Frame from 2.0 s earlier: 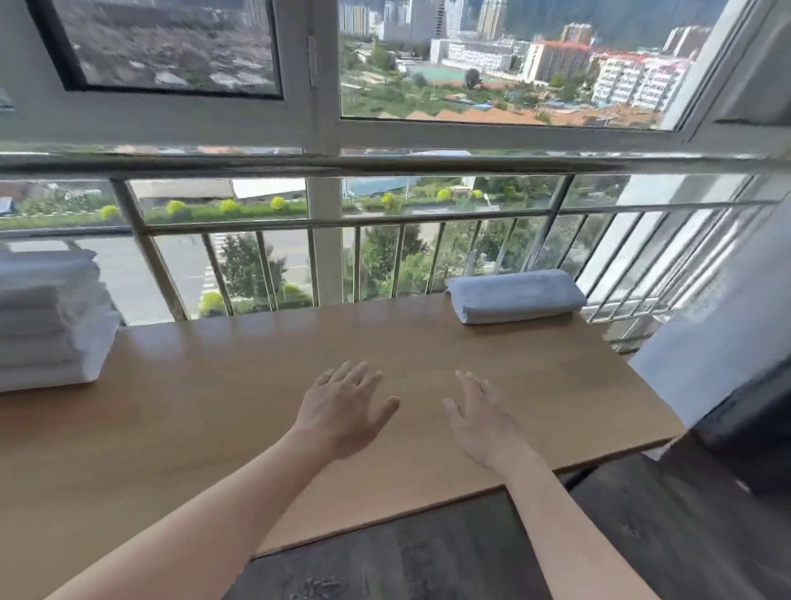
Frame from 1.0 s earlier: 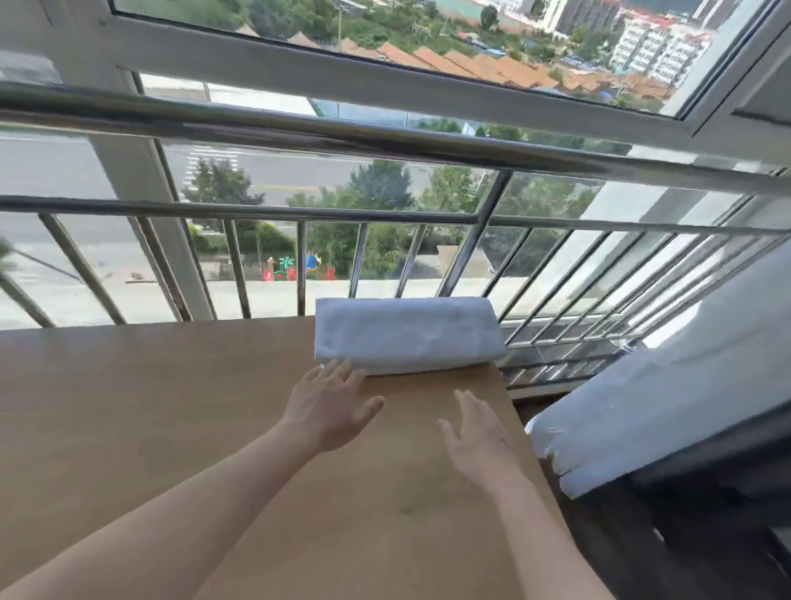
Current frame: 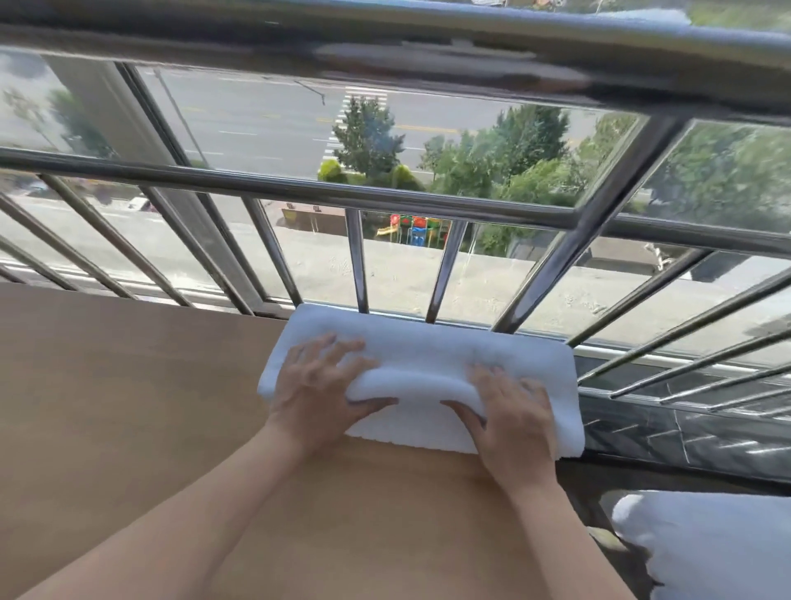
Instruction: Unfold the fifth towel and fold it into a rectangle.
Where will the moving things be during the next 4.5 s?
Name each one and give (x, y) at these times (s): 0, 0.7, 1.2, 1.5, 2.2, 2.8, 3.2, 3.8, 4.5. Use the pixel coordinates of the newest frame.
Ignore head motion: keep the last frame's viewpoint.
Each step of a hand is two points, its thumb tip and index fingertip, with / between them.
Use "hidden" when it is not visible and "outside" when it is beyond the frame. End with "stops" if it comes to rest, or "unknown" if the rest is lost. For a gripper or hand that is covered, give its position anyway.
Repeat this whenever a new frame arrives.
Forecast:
plain white folded towel: (420, 369) (423, 358) (414, 367) (365, 362) outside outside outside outside outside
left hand: (390, 397)/(370, 365) (373, 374)/(325, 371) (368, 362)/(299, 363) (295, 362)/(219, 371) outside outside outside outside outside
right hand: (453, 395)/(477, 372) (462, 373)/(503, 386) (474, 360)/(521, 392) (433, 357)/(490, 393) outside outside outside outside outside

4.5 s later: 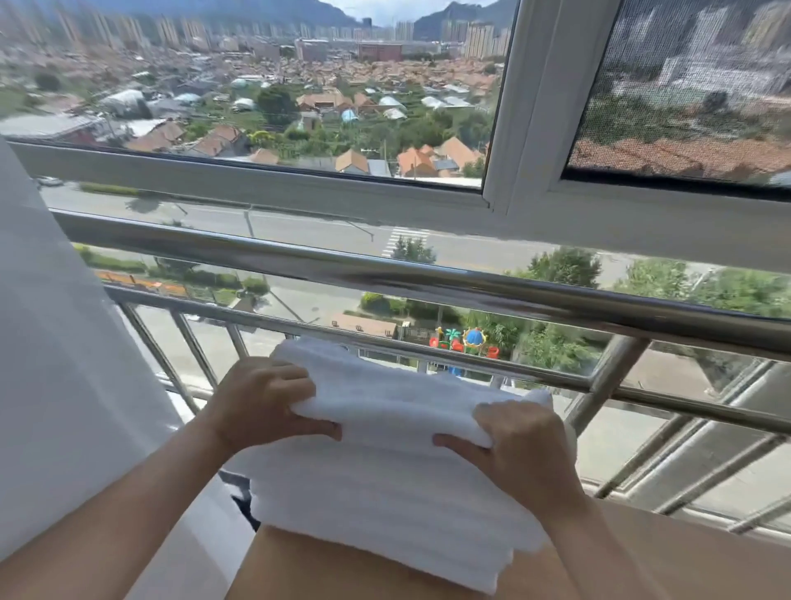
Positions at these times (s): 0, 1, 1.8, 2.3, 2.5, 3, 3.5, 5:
left hand: (342, 424)/(289, 402) (296, 362)/(298, 355) (313, 341)/(314, 326) (391, 399)/(395, 367) (358, 393)/(357, 354) (386, 398)/(402, 364) (333, 387)/(333, 350) (394, 428)/(386, 385)
right hand: (440, 431)/(495, 441) (535, 423)/(526, 403) (530, 388)/(542, 378) (405, 397)/(413, 374) (438, 403)/(457, 380) (406, 390)/(412, 363) (473, 413)/(488, 389) (485, 425)/(503, 399)

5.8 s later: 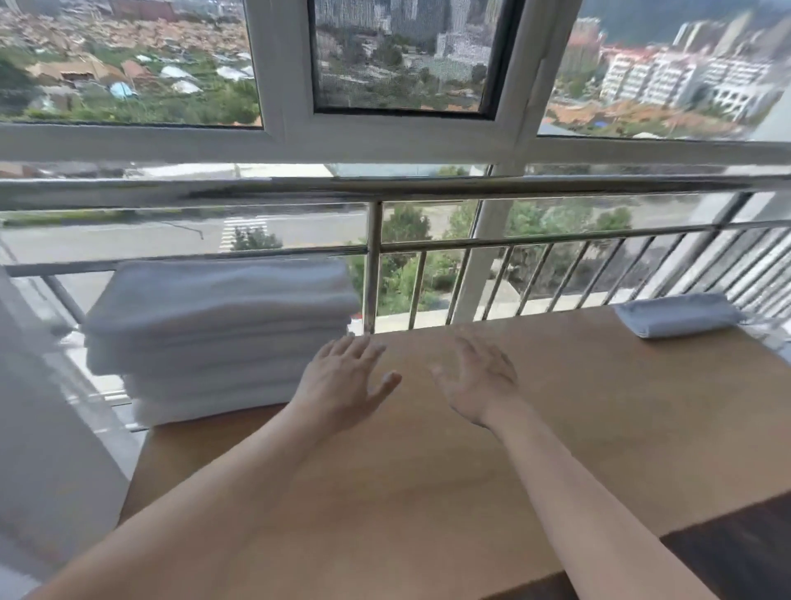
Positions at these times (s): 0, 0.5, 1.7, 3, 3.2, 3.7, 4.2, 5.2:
white grid-textured towel: (680, 314) (680, 314) (680, 314) (679, 304) (690, 303) (708, 310) (644, 347) (351, 261)
left hand: (397, 371)/(382, 340) (576, 414)/(546, 385) (704, 331)/(674, 333) (669, 317)/(660, 309) (678, 310)/(668, 300) (694, 305)/(663, 295) (623, 353)/(592, 352) (314, 255)/(269, 248)
right hand: (433, 362)/(450, 329) (648, 415)/(647, 387) (738, 333)/(730, 328) (706, 316)/(697, 307) (707, 305)/(706, 299) (717, 294)/(716, 287) (660, 319)/(653, 310) (375, 230)/(388, 227)

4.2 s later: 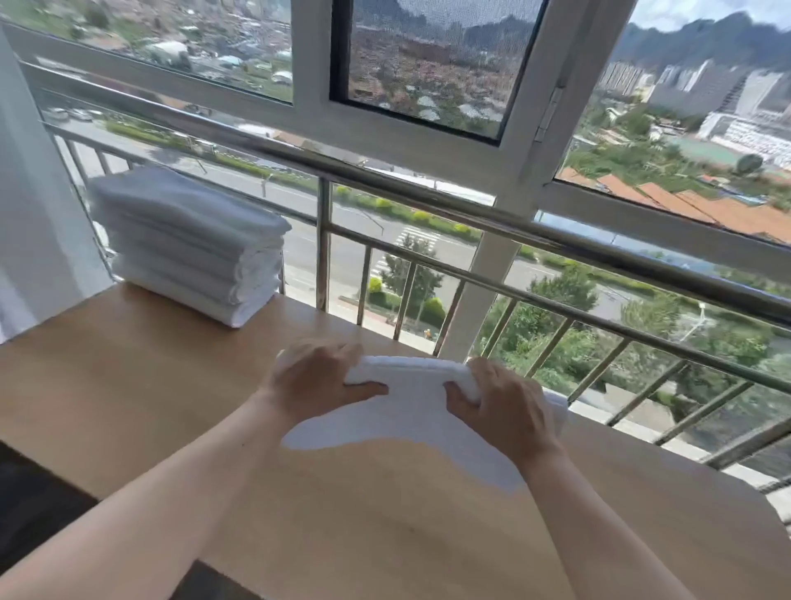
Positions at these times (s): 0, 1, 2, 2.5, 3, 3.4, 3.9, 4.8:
white grid-textured towel: (418, 402) (206, 191) (185, 195) (201, 204) (201, 193) (203, 202) (205, 206) (207, 212)
left hand: (381, 389)/(347, 367) (165, 166)/(159, 157) (148, 187)/(146, 174) (142, 160)/(135, 166) (144, 133)/(141, 147) (148, 149)/(148, 154) (149, 156)/(150, 148) (164, 177)/(176, 169)
right hand: (455, 384)/(477, 380) (224, 168)/(251, 176) (186, 194)/(213, 199) (251, 203)/(279, 213) (257, 179)/(276, 200) (250, 205)/(261, 213) (256, 206)/(282, 204) (236, 201)/(267, 202)

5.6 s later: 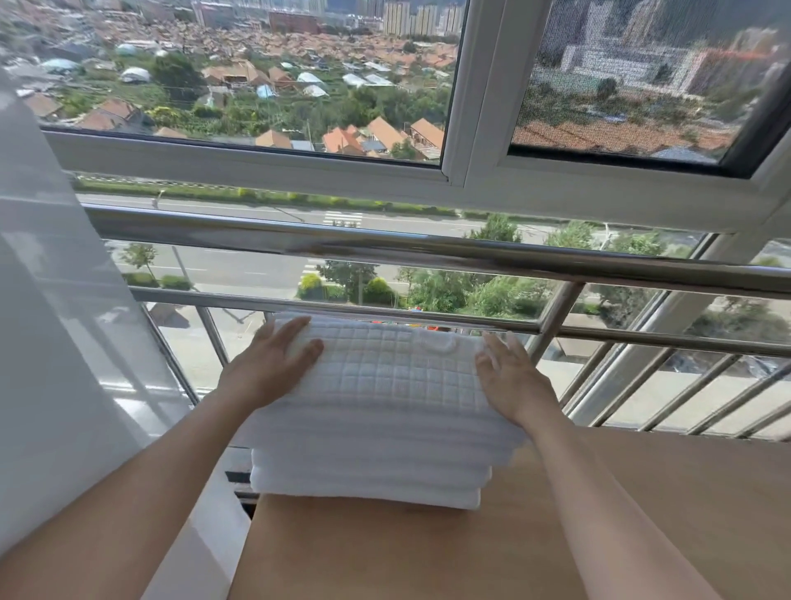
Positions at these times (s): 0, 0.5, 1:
left hand: (318, 343)/(306, 316) (394, 351)/(382, 318) (327, 340)/(309, 316)

